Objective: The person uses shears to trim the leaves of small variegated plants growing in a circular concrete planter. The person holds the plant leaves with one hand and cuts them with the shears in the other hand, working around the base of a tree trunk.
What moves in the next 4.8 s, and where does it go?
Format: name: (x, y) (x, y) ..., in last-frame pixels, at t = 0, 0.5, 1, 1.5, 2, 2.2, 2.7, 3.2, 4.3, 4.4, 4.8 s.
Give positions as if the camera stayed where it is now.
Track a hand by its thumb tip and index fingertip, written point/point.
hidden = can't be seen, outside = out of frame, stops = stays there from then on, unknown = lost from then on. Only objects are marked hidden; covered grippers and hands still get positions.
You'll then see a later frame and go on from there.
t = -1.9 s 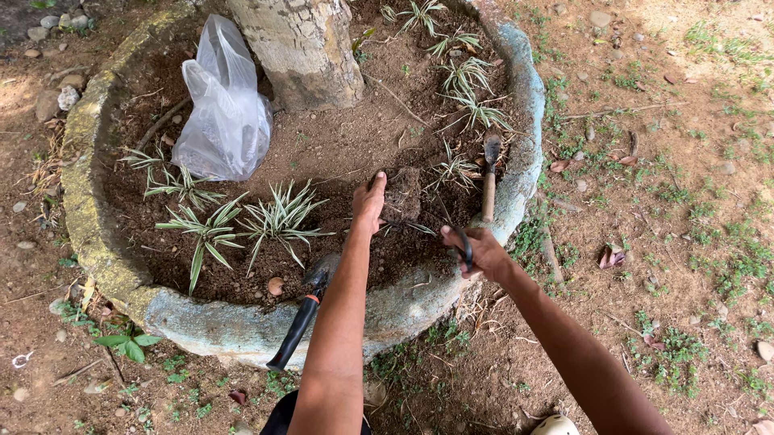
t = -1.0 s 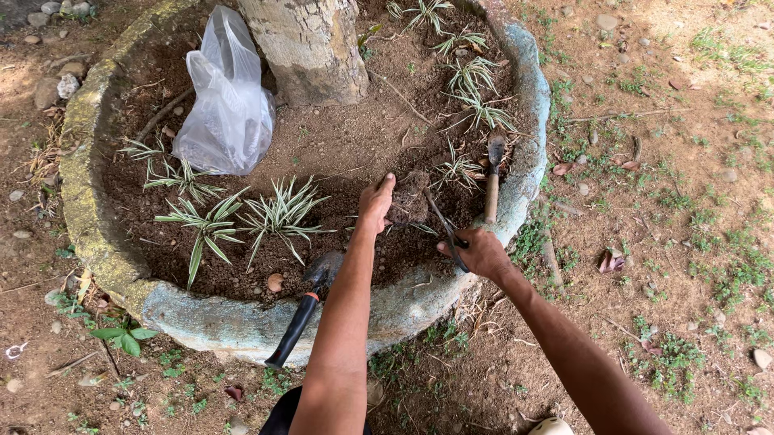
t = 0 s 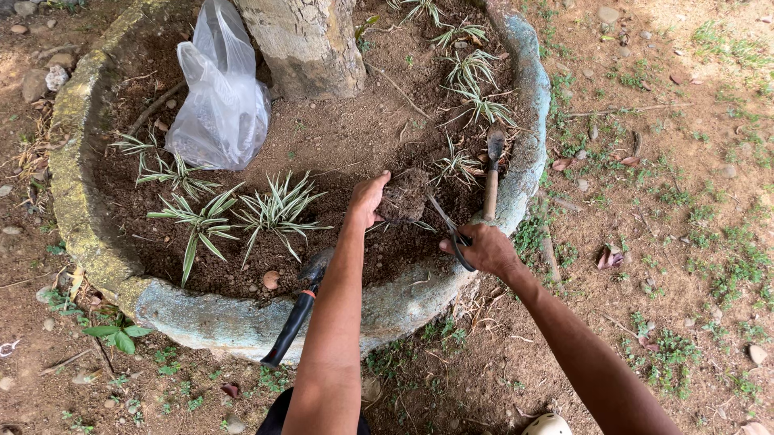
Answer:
right hand: (443, 246)/(456, 243) (479, 239)/(469, 226) (443, 244)/(453, 246) (452, 219)/(437, 229) (444, 238)/(457, 242) (455, 223)/(446, 225) (432, 241)/(449, 248) (456, 219)/(440, 226) (441, 222)/(436, 230) (435, 227)/(434, 230) (442, 229)/(436, 233)

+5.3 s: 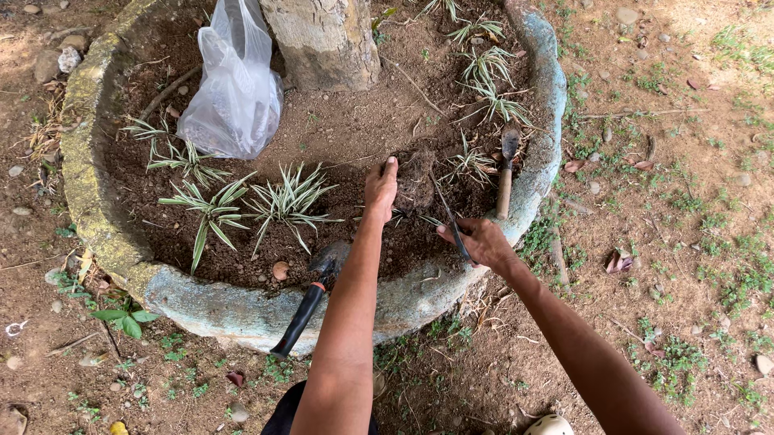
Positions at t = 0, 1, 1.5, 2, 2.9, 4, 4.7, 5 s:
black-handled metal shears: (452, 222) (456, 223) (462, 221) (452, 221) (456, 219) (462, 222) (467, 213) (473, 208)
brown clump of soil and roots: (415, 180) (416, 181) (415, 184) (420, 184) (410, 190) (400, 182) (378, 192) (370, 192)
left hand: (392, 160)/(394, 169) (394, 163)/(396, 168) (392, 161)/(394, 172) (404, 158)/(386, 157) (398, 163)/(380, 161) (389, 160)/(372, 157) (357, 172)/(347, 172) (357, 164)/(349, 153)
right hand: (444, 236)/(450, 237) (449, 225)/(443, 235) (473, 214)/(457, 219) (441, 219)/(441, 226) (448, 240)/(470, 232) (455, 238)/(469, 234) (462, 230)/(476, 223) (468, 224)/(480, 218)

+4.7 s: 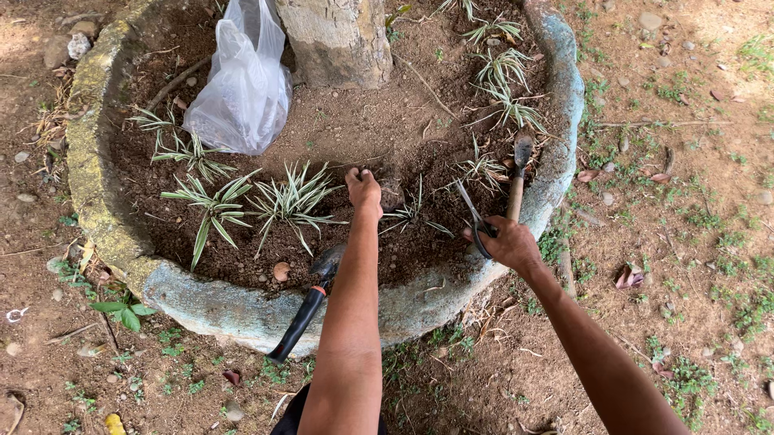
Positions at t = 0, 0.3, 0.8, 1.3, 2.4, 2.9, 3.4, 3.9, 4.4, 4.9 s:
brown clump of soil and roots: (385, 192) (377, 191) (364, 190) stops
left hand: (365, 172)/(355, 171) (365, 163)/(357, 152) (434, 204)/(430, 193) (421, 200)/(428, 199) (427, 204)/(421, 202) (433, 195)/(429, 192) (435, 197)/(433, 196) (418, 203)/(431, 195) (417, 203)/(424, 206) (434, 179)/(439, 179)
right hand: (468, 235)/(483, 228) (475, 229)/(488, 223) (473, 230)/(485, 227) (470, 230)/(479, 229) (485, 223)/(470, 229) (487, 222)/(472, 225) (456, 237)/(460, 241) (467, 221)/(464, 228) (481, 228)/(468, 230) (482, 223)/(465, 226)

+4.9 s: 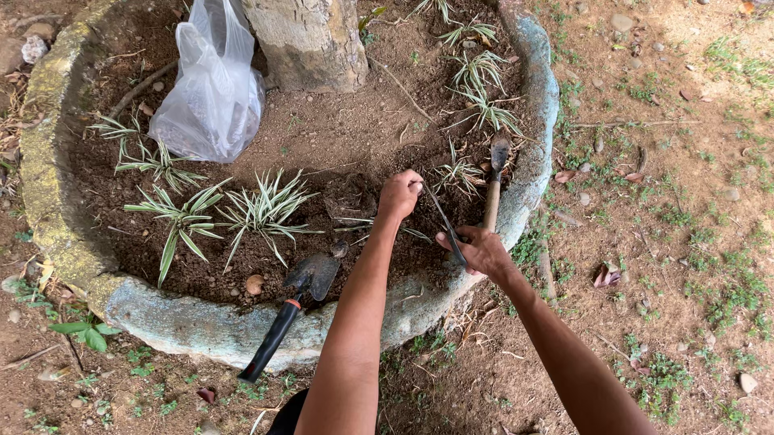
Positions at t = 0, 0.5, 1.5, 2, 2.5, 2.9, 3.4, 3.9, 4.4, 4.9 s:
black-handled metal shears: (446, 225) (452, 228) (457, 227) (428, 230) (423, 229) (423, 226) (439, 253) (447, 255) (455, 255) (446, 249)
brown clump of soil and roots: (347, 198) (347, 198) (356, 207) (361, 211) (350, 197) (366, 179) (389, 196) (402, 203) (402, 199) (406, 196)
left hand: (419, 184)/(423, 183) (411, 187)/(423, 177) (351, 177)/(339, 172) (367, 199)/(337, 209) (368, 186)/(327, 185) (381, 185)/(364, 178) (395, 195)/(354, 177) (412, 203)/(375, 169) (408, 197)/(370, 168) (414, 192)/(378, 165)
right hand: (468, 229)/(451, 232) (467, 223)/(451, 232) (481, 227)/(463, 235) (443, 228)/(438, 235) (442, 227)/(428, 224) (430, 254)/(426, 236) (451, 250)/(436, 248) (449, 253)/(439, 253) (454, 248)/(446, 245) (436, 256)/(436, 255)

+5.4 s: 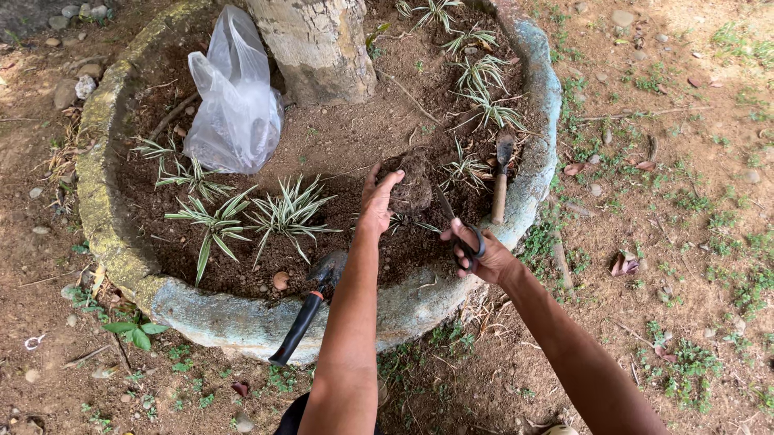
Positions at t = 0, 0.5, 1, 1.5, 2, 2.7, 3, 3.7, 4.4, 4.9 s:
brown clump of soil and roots: (408, 182) (413, 187) (415, 184) (411, 190) (407, 196) (407, 205) (409, 204) (403, 206) (415, 210) (402, 204)
left hand: (404, 177)/(376, 163) (412, 181)/(387, 162) (407, 176)/(394, 164) (399, 173)/(393, 180) (395, 176)/(399, 186) (399, 185)/(398, 197) (402, 184)/(400, 193) (397, 186)/(395, 196) (409, 192)/(405, 198) (403, 188)/(400, 184)
right hand: (457, 225)/(445, 240) (447, 238)/(449, 231) (453, 228)/(448, 238) (444, 239)/(459, 240) (445, 240)/(447, 245) (445, 246)/(453, 244) (445, 240)/(448, 243) (448, 249)/(457, 252) (458, 249)/(467, 249) (482, 230)/(449, 232)

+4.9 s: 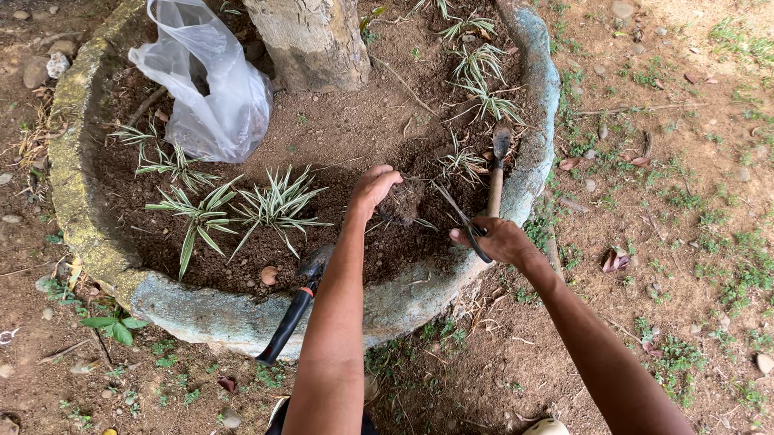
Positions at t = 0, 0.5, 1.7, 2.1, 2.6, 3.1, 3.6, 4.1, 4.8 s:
black-handled metal shears: (463, 222) (452, 228) (455, 229) (461, 221) (431, 230) (437, 224) (449, 213) (448, 222) (441, 220)
brown clump of soil and roots: (402, 201) (406, 196) (405, 202) (385, 165) (375, 175) stops
small dark clod of soil: hidden hidden hidden hidden (357, 240) (355, 182) (421, 169) (421, 175) (416, 180)
left hand: (401, 183)/(398, 178) (403, 177)/(393, 166) (405, 187)/(393, 170) (379, 161)/(361, 152) (368, 242)/(356, 233) (356, 190)/(352, 172) (426, 171)/(420, 156) (426, 180)/(416, 164) (420, 184)/(413, 170)
right hand: (482, 227)/(448, 229) (444, 242)/(454, 242) (447, 239)/(446, 233) (444, 228)/(446, 231) (419, 240)/(424, 238) (449, 209)/(439, 216) (440, 235)/(453, 233) (435, 229)/(446, 234) (435, 223)/(439, 230)

